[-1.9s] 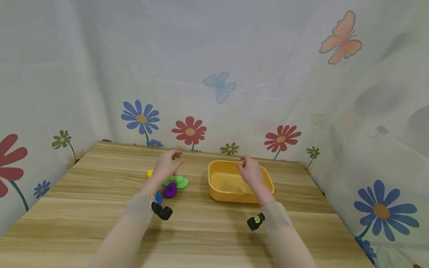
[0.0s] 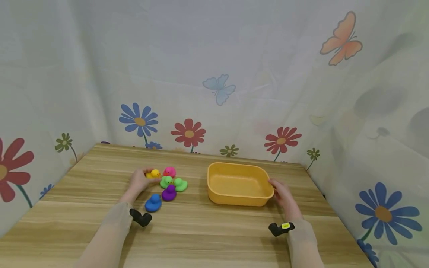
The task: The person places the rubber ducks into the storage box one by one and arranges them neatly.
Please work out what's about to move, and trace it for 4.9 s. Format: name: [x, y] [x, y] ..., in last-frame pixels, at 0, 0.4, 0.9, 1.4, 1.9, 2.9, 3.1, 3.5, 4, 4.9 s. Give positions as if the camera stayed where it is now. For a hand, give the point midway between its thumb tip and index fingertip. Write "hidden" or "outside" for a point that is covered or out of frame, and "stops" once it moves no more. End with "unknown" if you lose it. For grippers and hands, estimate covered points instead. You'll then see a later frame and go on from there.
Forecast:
orange plastic storage box: [240, 185] [234, 185] [224, 184] [219, 184] stops
yellow rubber duck: [153, 175] [153, 175] [152, 174] [152, 171] [161, 161] [211, 159] [220, 161] [234, 167] [238, 178] [235, 181]
left hand: [155, 173] [154, 173] [152, 173] [152, 170] [161, 160] [210, 157] [219, 160] [233, 167] [235, 178] [229, 176]
right hand: [262, 179] [258, 178] [250, 178] [244, 177] stops

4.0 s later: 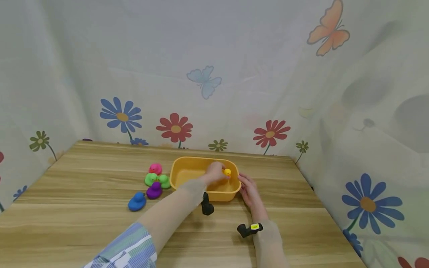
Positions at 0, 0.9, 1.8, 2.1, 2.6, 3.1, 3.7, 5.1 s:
blue rubber duck: [137, 203] [137, 203] [137, 203] [137, 203] [137, 202] [134, 197] [134, 186] [134, 181]
left hand: [223, 174] [218, 172] [163, 164] [150, 180] [137, 198] [133, 195] [131, 183] [138, 182]

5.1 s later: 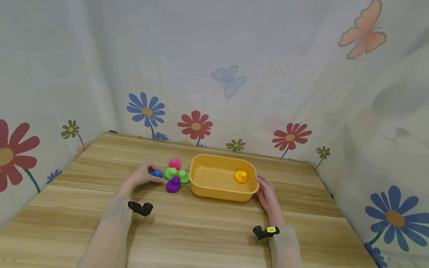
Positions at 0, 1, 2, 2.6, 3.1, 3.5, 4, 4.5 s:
blue rubber duck: [156, 174] [157, 163] [190, 150] [219, 157] [230, 163] [230, 169] [230, 174] [228, 174]
left hand: [159, 176] [158, 162] [189, 150] [218, 158] [229, 164] [228, 169] [227, 174] [221, 165]

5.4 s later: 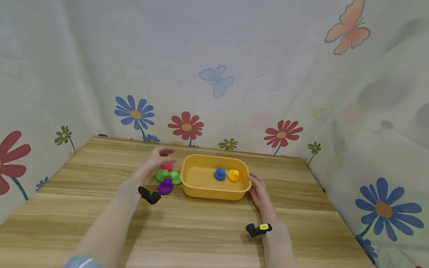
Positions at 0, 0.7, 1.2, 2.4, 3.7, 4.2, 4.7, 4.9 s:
pink rubber duck: [167, 166] [167, 166] [167, 165] [163, 158] [205, 155] [209, 163] [209, 170] [209, 172]
left hand: [173, 154] [164, 163] [164, 164] [161, 157] [203, 154] [207, 163] [208, 170] [207, 171]

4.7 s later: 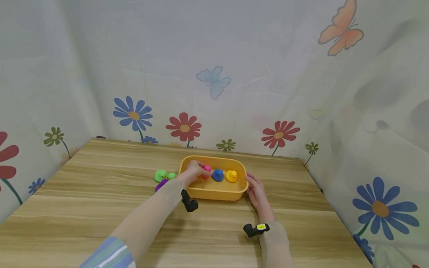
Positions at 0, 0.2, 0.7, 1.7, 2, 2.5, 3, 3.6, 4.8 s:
green rubber duck: [160, 176] [160, 176] [160, 176] [160, 176] [160, 176] [161, 175] [162, 175] [159, 171] [158, 166]
left hand: [205, 170] [205, 172] [203, 169] [166, 163] [161, 167] [161, 173] [162, 174] [161, 170] [156, 164]

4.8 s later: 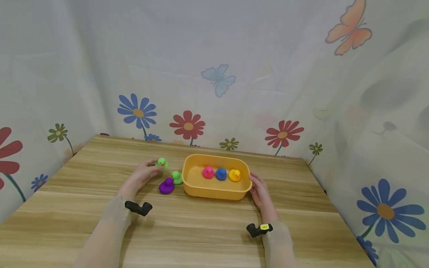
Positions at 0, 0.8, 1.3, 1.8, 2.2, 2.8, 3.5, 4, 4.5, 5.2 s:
green rubber duck: [162, 164] [193, 155] [219, 162] [234, 173] [238, 179] [239, 186] stops
left hand: [160, 162] [190, 154] [216, 162] [232, 171] [236, 178] [234, 185] [220, 161] [184, 151] [174, 163] [176, 172]

